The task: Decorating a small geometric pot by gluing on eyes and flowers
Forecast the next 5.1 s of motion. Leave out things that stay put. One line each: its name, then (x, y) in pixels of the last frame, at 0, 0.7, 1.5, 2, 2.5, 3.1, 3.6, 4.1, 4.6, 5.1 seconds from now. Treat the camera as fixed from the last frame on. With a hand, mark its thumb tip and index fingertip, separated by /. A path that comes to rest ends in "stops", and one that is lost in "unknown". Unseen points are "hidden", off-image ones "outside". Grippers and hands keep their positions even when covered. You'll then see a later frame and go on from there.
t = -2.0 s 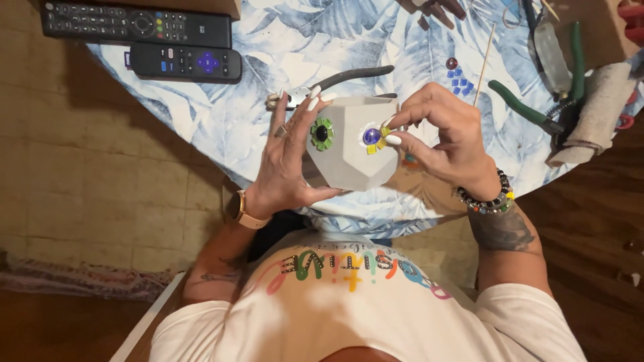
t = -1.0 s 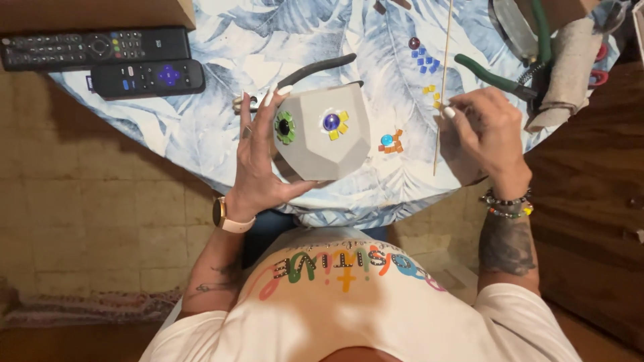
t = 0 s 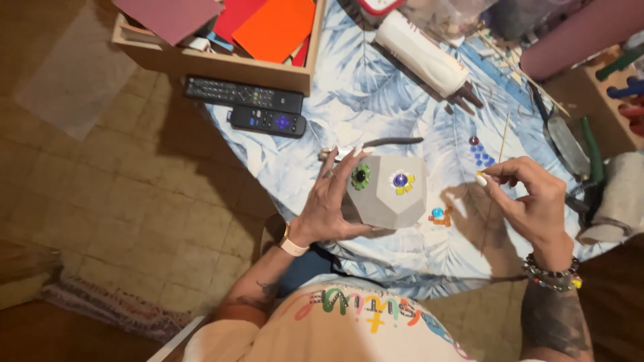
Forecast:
small yellow mosaic tile: (479, 175) (452, 174) (393, 185) (390, 183) (392, 187) (391, 184) (394, 190) stops
small yellow mosaic tile: (489, 186) (489, 186) (489, 186) (489, 186) (489, 186) (489, 186) (489, 186) (489, 186) (486, 187) (449, 183)
right hand: (485, 177)/(489, 175) (456, 175)/(463, 171) (401, 191)/(402, 179) (398, 188)/(401, 174) (424, 191)/(413, 183) (417, 198)/(398, 183) (495, 168)/(482, 166) (497, 200)/(499, 190) (489, 192)/(494, 185) (447, 188)/(453, 181)

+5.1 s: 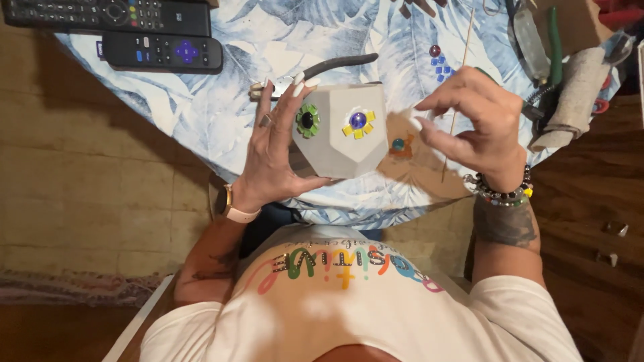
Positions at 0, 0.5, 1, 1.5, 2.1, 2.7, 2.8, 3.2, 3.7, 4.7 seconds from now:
small yellow mosaic tile: (415, 112) (350, 110) (358, 102) (385, 91) (404, 66) (340, 108) (336, 109) stops
right hand: (412, 117)/(419, 108) (365, 111)/(361, 97) (368, 101)/(372, 92) (391, 92)/(392, 87) (411, 70)/(410, 67) (360, 109)/(348, 98) (360, 113)/(344, 101) (363, 113)/(342, 102) (362, 95)/(348, 98) (360, 94)/(346, 100)

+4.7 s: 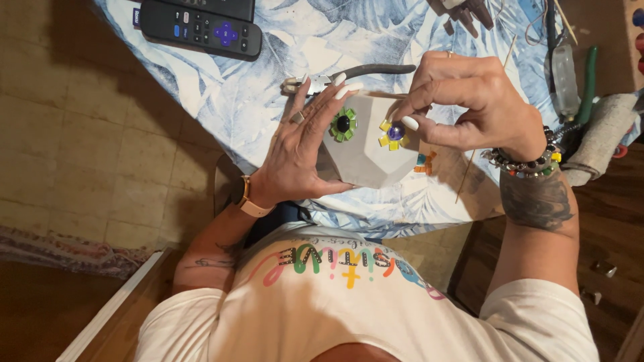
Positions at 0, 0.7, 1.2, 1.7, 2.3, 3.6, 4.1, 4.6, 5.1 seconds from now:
small yellow mosaic tile: hidden hidden hidden hidden (481, 122) (438, 125) (396, 118) (391, 121) (389, 122)
right hand: (411, 112)/(393, 115) (411, 126)/(387, 121) (411, 128)/(387, 124) (416, 118)/(396, 117) (495, 96)/(480, 99) (444, 125)/(447, 116) (403, 122)/(403, 108) (424, 105)/(409, 105) (498, 104)/(496, 108)

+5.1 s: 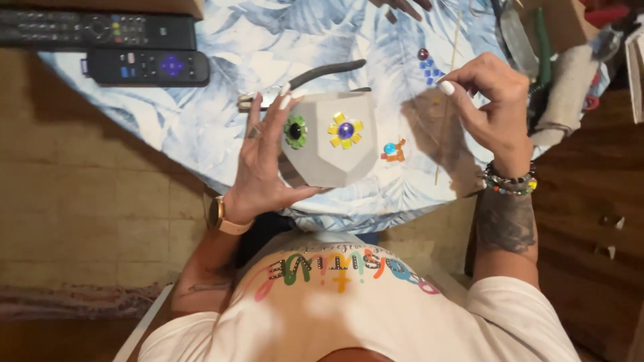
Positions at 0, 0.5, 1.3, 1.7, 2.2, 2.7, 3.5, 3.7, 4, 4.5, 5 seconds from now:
gray geometric pot: (330, 139) (332, 140) (325, 140) (325, 139) (324, 139) (323, 137) (323, 137) (324, 138) (324, 138) (326, 145) (324, 153)
long wooden skewer: (448, 99) (448, 99) (448, 99) (448, 99) (448, 99) (448, 99) (448, 99) (448, 99) (448, 99) (448, 99) (457, 88)
small yellow mosaic tile: hidden (437, 101) (357, 116) (349, 113) (346, 116) (345, 115) (347, 118) (348, 118) (349, 118) (348, 125) (348, 127)
left hand: (332, 180)/(290, 104) (332, 186)/(287, 108) (333, 180)/(285, 107) (329, 179)/(285, 106) (328, 182)/(284, 106) (325, 185)/(286, 103) (322, 184)/(287, 104) (324, 182)/(287, 104) (326, 182)/(286, 105) (331, 187)/(284, 112) (332, 194)/(288, 116)
right hand: (443, 82)/(443, 86) (443, 105)/(444, 97) (370, 115)/(361, 102) (361, 111)/(353, 101) (362, 110)/(352, 100) (365, 102)/(354, 99) (358, 105)/(351, 107) (360, 104)/(351, 106) (362, 103)/(354, 104) (483, 55)/(480, 56) (465, 140)/(470, 137)

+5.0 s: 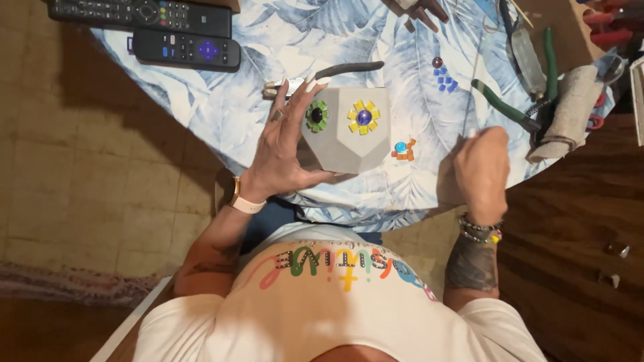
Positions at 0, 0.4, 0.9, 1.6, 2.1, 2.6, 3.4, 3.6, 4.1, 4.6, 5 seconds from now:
long wooden skewer: (472, 88) (574, 54) (459, 2) (476, 21) (476, 18) (480, 32) (477, 45) (477, 42) (483, 44) (486, 53) (507, 39)
right hand: (477, 139)/(482, 138) (531, 82)/(524, 84) (444, 21)/(421, 33) (424, 51)/(406, 62) (421, 56)/(403, 67) (427, 62)/(409, 73) (421, 72)/(402, 83) (416, 73)/(400, 84) (417, 75)/(400, 86) (419, 77)/(404, 89) (434, 69)/(416, 86)

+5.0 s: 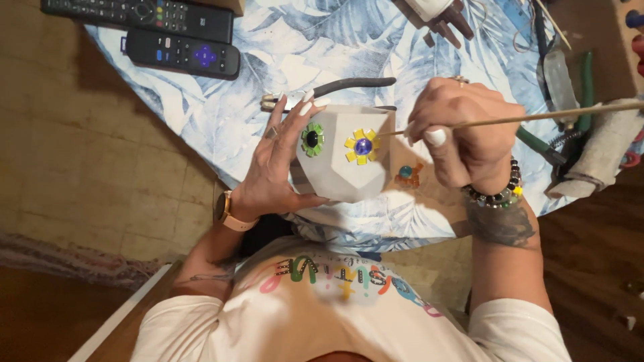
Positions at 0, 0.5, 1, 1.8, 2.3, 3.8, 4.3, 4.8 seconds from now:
long wooden skewer: (518, 119) (521, 122) (516, 117) (512, 108) (521, 121) (516, 226) stops
right hand: (434, 122)/(415, 133) (425, 128)/(408, 130) (428, 117)/(410, 122) (428, 115)/(410, 119) (426, 130)/(417, 135) (445, 196)/(416, 183) (441, 195)/(411, 182) (440, 193)/(413, 178)

